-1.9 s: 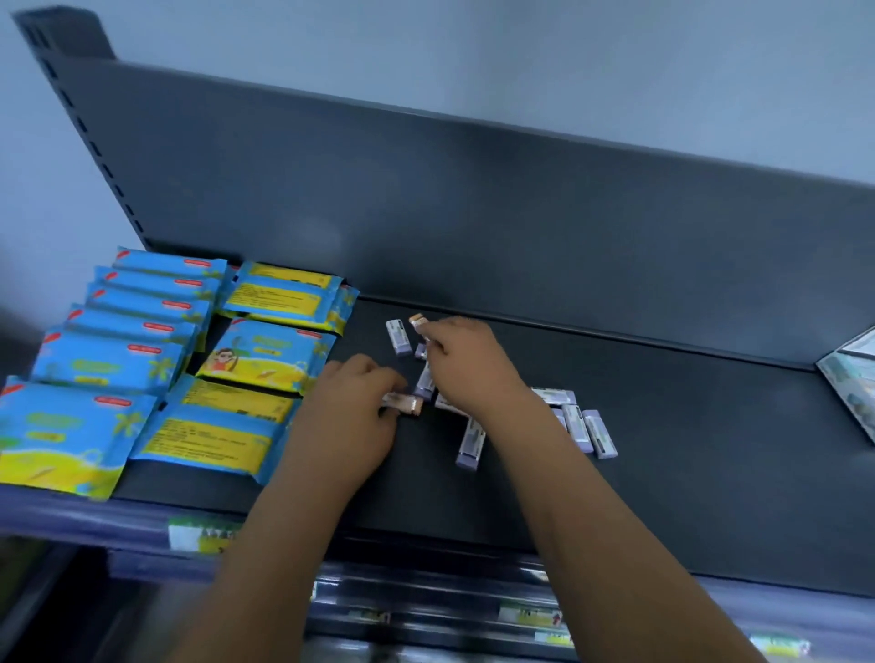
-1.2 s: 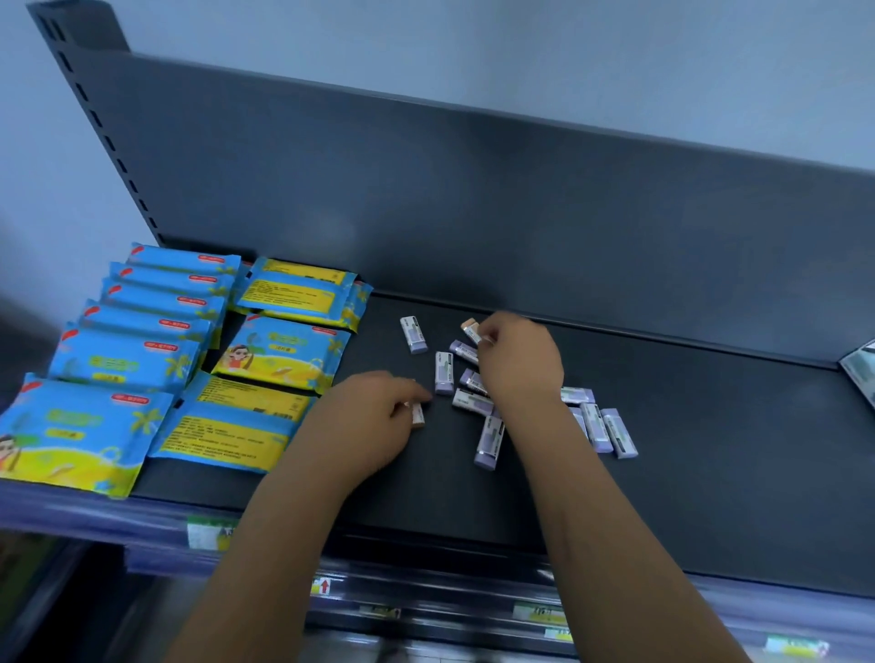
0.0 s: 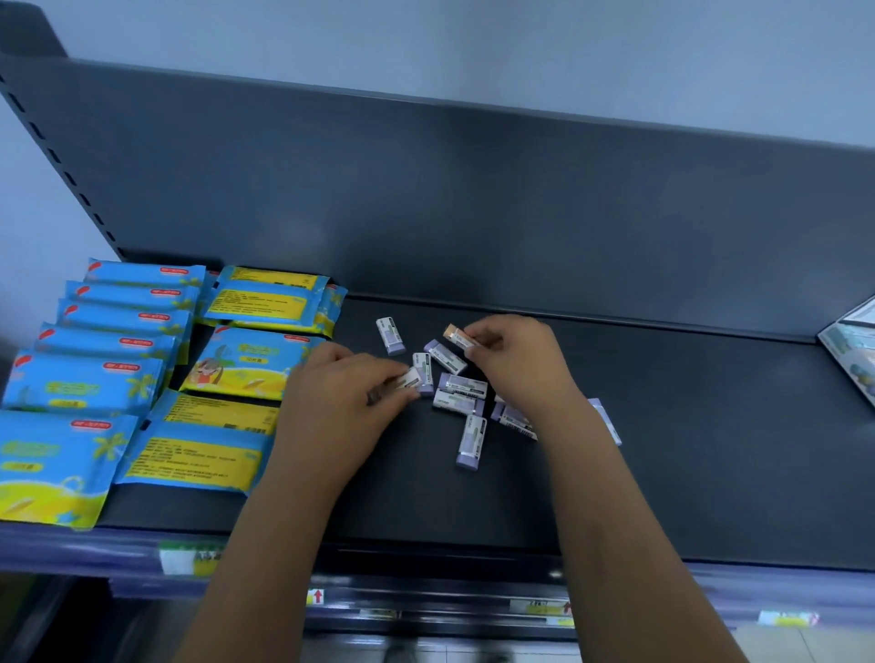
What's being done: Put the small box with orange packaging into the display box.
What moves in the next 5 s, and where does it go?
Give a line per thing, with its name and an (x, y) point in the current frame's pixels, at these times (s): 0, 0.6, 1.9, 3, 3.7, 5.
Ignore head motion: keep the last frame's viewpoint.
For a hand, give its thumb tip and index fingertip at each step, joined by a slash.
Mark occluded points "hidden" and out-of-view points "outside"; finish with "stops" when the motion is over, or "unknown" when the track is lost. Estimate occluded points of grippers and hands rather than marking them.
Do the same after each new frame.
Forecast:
small orange and white box: (402, 381) (560, 370) outside stops
small orange and white box: (462, 339) (617, 349) outside outside outside outside
left hand: (412, 386)/(401, 368) (555, 388)/(567, 362) outside outside outside outside
right hand: (474, 349)/(460, 341) (633, 363)/(617, 346) outside outside outside outside

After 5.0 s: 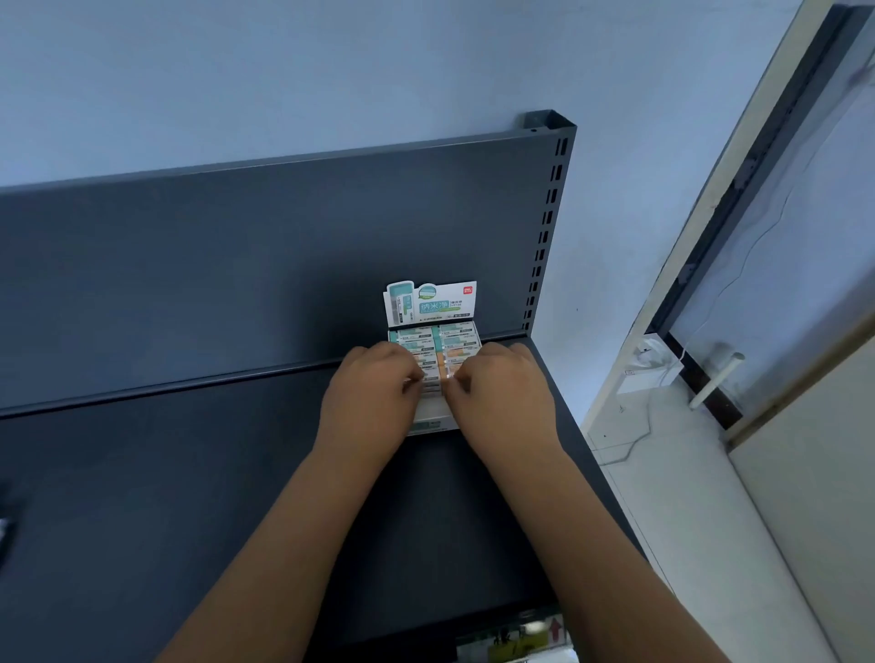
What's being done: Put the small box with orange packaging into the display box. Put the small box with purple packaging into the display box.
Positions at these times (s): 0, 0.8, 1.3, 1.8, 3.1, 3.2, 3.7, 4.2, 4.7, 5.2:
small purple and white box: hidden hidden hidden outside outside outside outside outside outside (111, 449)
left hand: (411, 385)/(413, 381) (437, 403)/(425, 371) (362, 435)/(334, 382) outside/(27, 449) outside outside outside outside outside (15, 478)/(31, 451)
right hand: (459, 375)/(465, 382) (456, 407)/(463, 357) (376, 415)/(402, 354) (16, 486)/(70, 410) outside outside outside outside outside (112, 470)/(96, 444)

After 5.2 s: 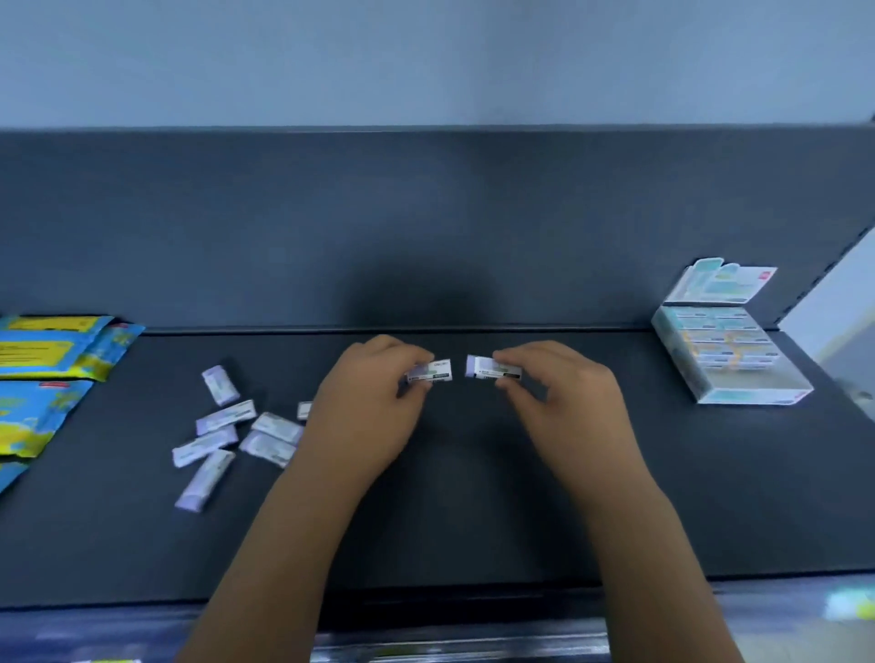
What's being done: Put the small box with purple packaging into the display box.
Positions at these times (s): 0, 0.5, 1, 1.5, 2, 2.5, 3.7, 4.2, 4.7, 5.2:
small purple and white box: (429, 372) (730, 354) (753, 355) (735, 365) (744, 371) (741, 371) hidden (720, 375) stops
small purple and white box: (492, 368) (752, 356) (769, 353) (766, 367) (760, 373) (753, 377) (761, 376) stops
left hand: (422, 379)/(434, 358) (697, 365)/(707, 344) (729, 364)/(732, 342) (725, 371)/(727, 361) (729, 368)/(722, 362) (711, 369)/(720, 368) (686, 357)/(633, 330) (422, 364)/(396, 353) (193, 402)/(210, 383) (173, 408)/(192, 390)
right hand: (508, 385)/(500, 359) (781, 372)/(773, 346) (797, 363)/(787, 343) (790, 374)/(779, 354) (784, 373)/(772, 367) (786, 375)/(791, 373) (719, 348)/(721, 312) (444, 355)/(469, 315) (226, 422)/(238, 392) (251, 432)/(237, 423)

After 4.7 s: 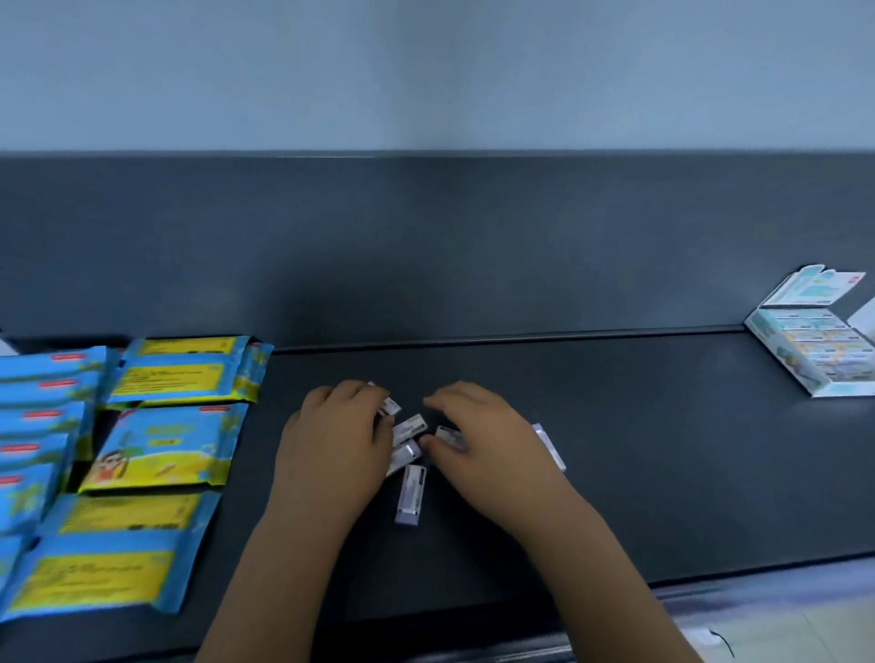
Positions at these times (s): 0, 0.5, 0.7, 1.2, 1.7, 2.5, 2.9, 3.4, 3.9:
small purple and white box: (387, 405) (366, 409) (359, 406) (358, 405) (419, 389) (804, 374) outside outside outside
small purple and white box: (407, 429) (398, 426) (400, 419) (403, 419) (474, 393) (789, 370) outside outside (873, 361)
left hand: (381, 419)/(385, 399) (349, 426)/(360, 407) (336, 424)/(353, 407) (361, 414)/(337, 347) (412, 395)/(422, 387) (742, 391)/(757, 374) (844, 371)/(848, 349) (840, 368)/(849, 359) (849, 381)/outside
right hand: (428, 438)/(425, 408) (435, 446)/(415, 438) (421, 438)/(411, 425) (423, 429)/(424, 430) (498, 410)/(489, 387) (823, 386)/(811, 367) outside outside outside

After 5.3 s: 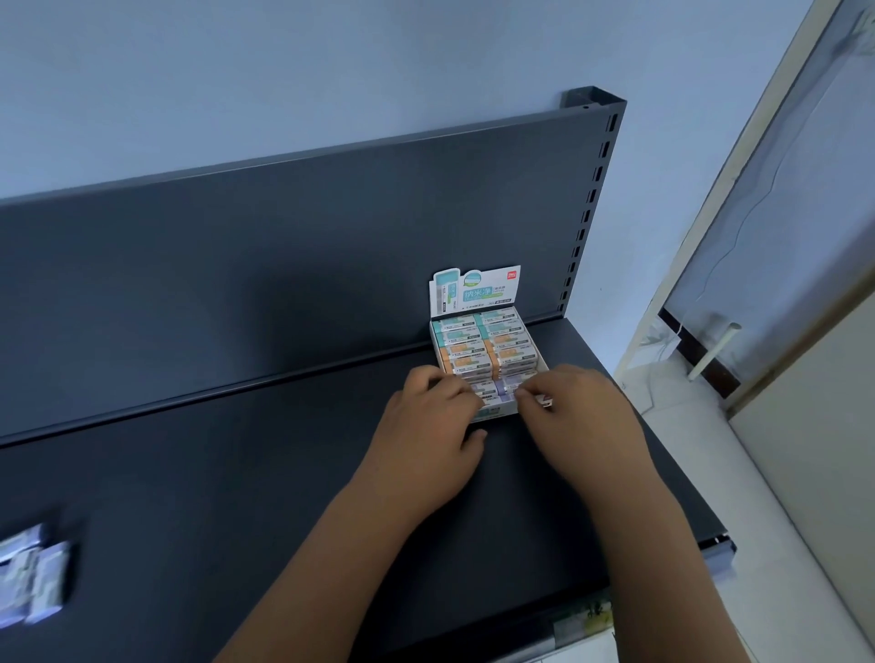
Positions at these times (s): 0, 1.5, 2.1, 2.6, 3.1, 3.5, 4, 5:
left hand: (485, 427)/(481, 402) (395, 430)/(372, 380) outside outside outside outside outside outside
right hand: (527, 387)/(526, 398) (426, 399)/(447, 360) outside/(18, 488) outside outside outside outside outside

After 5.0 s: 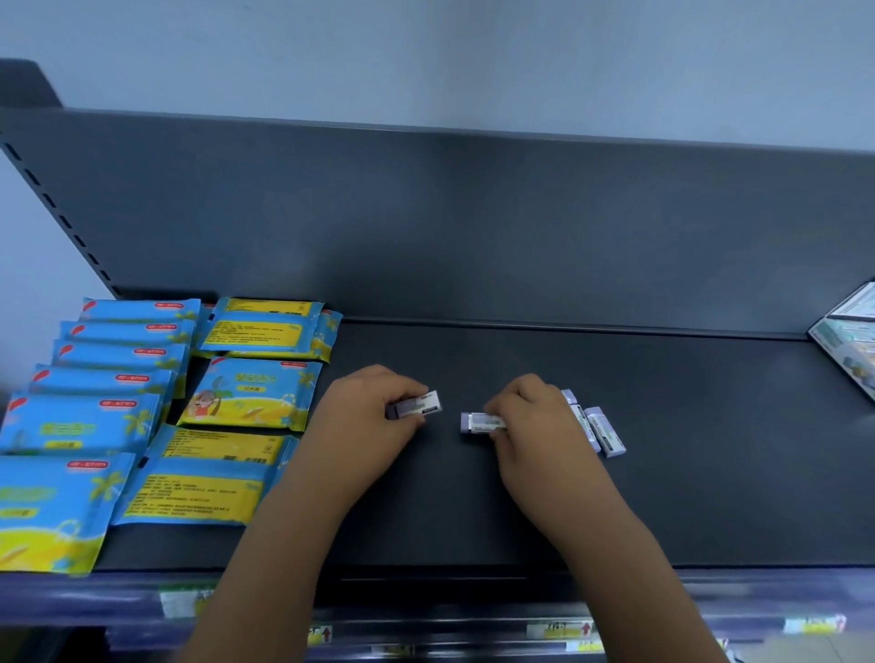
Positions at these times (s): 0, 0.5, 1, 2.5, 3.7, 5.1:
small purple and white box: (417, 405) (429, 410) (519, 374) outside outside outside
small purple and white box: (484, 422) (490, 419) (566, 386) outside outside outside
left hand: (421, 416)/(432, 387) (433, 417)/(446, 393) (518, 387)/(533, 369) outside outside outside
right hand: (512, 434)/(489, 424) (517, 430)/(491, 416) (590, 405)/(570, 381) outside outside outside

